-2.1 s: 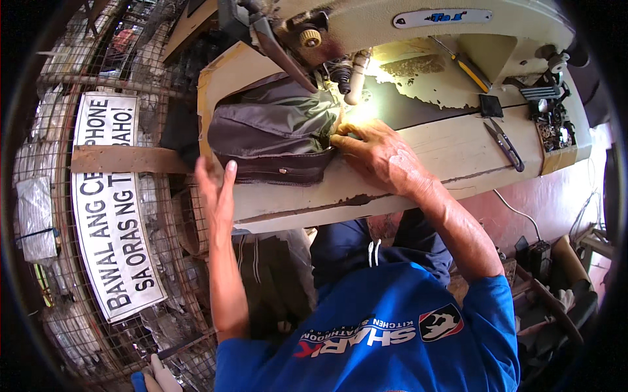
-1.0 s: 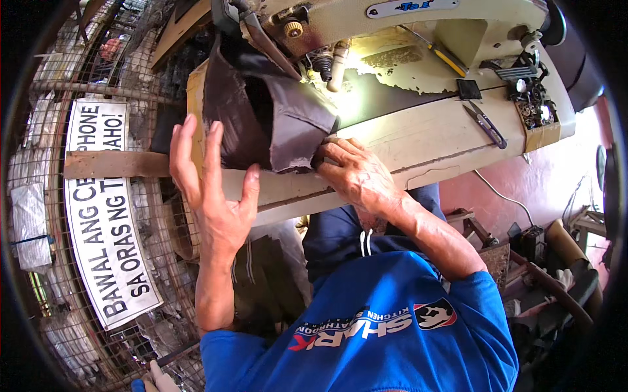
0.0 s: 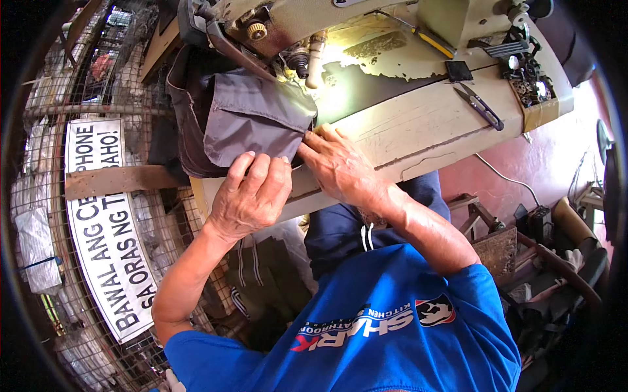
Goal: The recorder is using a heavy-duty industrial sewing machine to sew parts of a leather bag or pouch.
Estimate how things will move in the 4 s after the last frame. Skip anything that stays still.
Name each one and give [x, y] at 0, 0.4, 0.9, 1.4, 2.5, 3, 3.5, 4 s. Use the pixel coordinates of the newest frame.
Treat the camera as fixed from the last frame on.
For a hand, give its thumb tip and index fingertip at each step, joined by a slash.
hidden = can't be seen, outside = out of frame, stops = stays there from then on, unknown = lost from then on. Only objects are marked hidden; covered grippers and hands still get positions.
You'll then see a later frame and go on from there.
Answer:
dark brown leather bag with gray lining: [240, 118] [239, 119] [235, 119] [236, 120] [236, 117] [241, 126] [237, 134] [238, 138]
left hand: [278, 181]/[281, 163] [282, 169]/[289, 149] [281, 165]/[287, 153] [285, 172]/[291, 160] [286, 174]/[292, 158] [297, 183]/[299, 165] [304, 142]/[309, 123] [315, 140]/[314, 119]
right hand: [315, 169]/[300, 148] [308, 128]/[304, 139] [305, 119]/[294, 121] [283, 134]/[277, 142] [282, 142]/[276, 133] [327, 175]/[316, 157] [333, 185]/[318, 164] [346, 183]/[327, 158]

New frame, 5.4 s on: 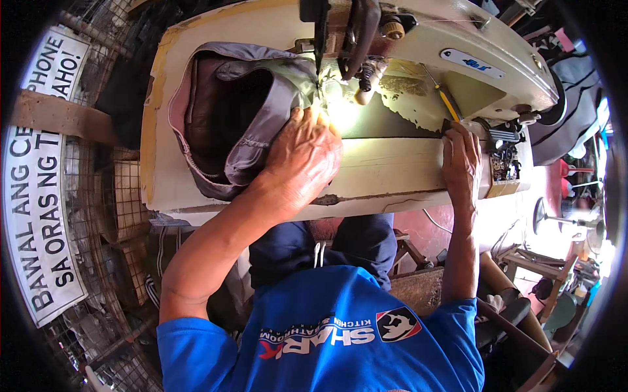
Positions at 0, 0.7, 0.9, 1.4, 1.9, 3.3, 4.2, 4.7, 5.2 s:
dark brown leather bag with gray lining: [240, 118] [245, 119] [241, 120] [241, 120] [240, 120] [249, 115] [257, 104] [257, 107] [264, 114]
small black square piece: [448, 126] [395, 110] [361, 93] hidden hidden hidden [439, 110] stops
left hand: [328, 147]/[325, 131] [327, 150]/[324, 138] [330, 149]/[328, 135] [332, 154]/[328, 138] [334, 150]/[327, 137] [310, 184]/[315, 148] [299, 178]/[324, 150] [302, 160]/[317, 143] [303, 185]/[321, 160]
right hand: [450, 140]/[451, 130] [404, 117]/[402, 114] [369, 87]/[366, 87] [337, 89]/[340, 83] [328, 92]/[332, 88] [350, 144]/[330, 128] [342, 196]/[332, 163] [338, 189]/[329, 164] [338, 195]/[322, 181]

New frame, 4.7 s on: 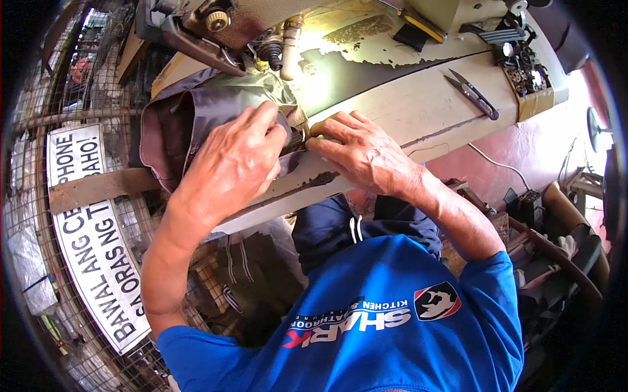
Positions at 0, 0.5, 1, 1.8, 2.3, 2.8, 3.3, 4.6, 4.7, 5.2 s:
dark brown leather bag with gray lining: [216, 127] [221, 131] [222, 136] [236, 135] [220, 134] [220, 133] [219, 141] [229, 141] [229, 141] [226, 136]
left hand: [272, 154]/[276, 134] [280, 176]/[286, 147] [293, 186]/[305, 161] [294, 180]/[302, 168] [288, 154]/[292, 143] [285, 151]/[291, 122] [293, 155]/[301, 116] [310, 151]/[295, 122] [315, 157]/[304, 127] [310, 147]/[298, 110]
right hand: [333, 164]/[313, 143] [333, 171]/[311, 163] [345, 180]/[324, 166] [345, 189]/[319, 168] [326, 179]/[317, 161] [323, 181]/[320, 167] [324, 180]/[321, 166] [340, 179]/[332, 163] [342, 179]/[331, 162] [340, 177]/[327, 160]

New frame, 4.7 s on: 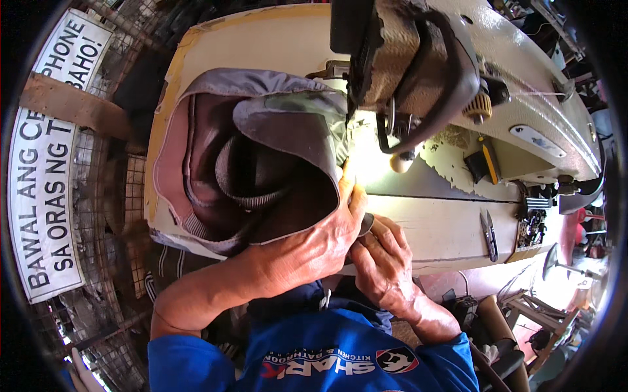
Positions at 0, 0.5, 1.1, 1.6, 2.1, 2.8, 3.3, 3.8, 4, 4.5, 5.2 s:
dark brown leather bag with gray lining: [250, 159] [251, 152] [251, 151] [257, 147] [253, 148] [252, 160] [257, 151] [264, 146] [268, 146] [257, 131] [167, 172]
sewing machine handwheel: [587, 191] [587, 191] [587, 191] [587, 191] [587, 191] [587, 191] [587, 191] [594, 147] [595, 159] [597, 163] [595, 177]
left hand: [339, 231]/[342, 194] [344, 224]/[352, 178] [333, 223]/[352, 176] [331, 226]/[344, 189] [334, 218]/[353, 181] [327, 224]/[350, 195] [327, 224]/[353, 194] [354, 218]/[356, 182] [343, 221]/[351, 189] [334, 196]/[342, 167] [250, 238]/[240, 186]
right hand: [352, 262]/[352, 244] [351, 260]/[351, 241] [352, 257]/[352, 239] [359, 245]/[356, 229] [358, 245]/[354, 226] [346, 255]/[350, 235] [408, 256]/[406, 232] unknown

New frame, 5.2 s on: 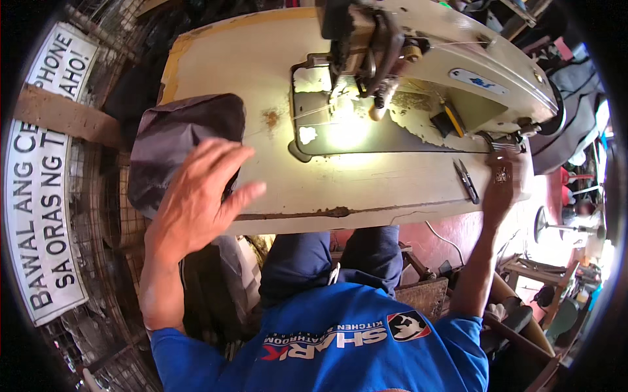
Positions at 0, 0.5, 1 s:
dark brown leather bag with gray lining: [185, 147] [191, 177] [191, 177]
dark-handled thread snips: [467, 181] [453, 164] [281, 146]
left hand: [264, 192]/[251, 151] [267, 124]/[260, 116] [280, 131]/[273, 121]
right hand: [498, 158]/[501, 150] [461, 170]/[459, 157] [266, 150]/[274, 141]

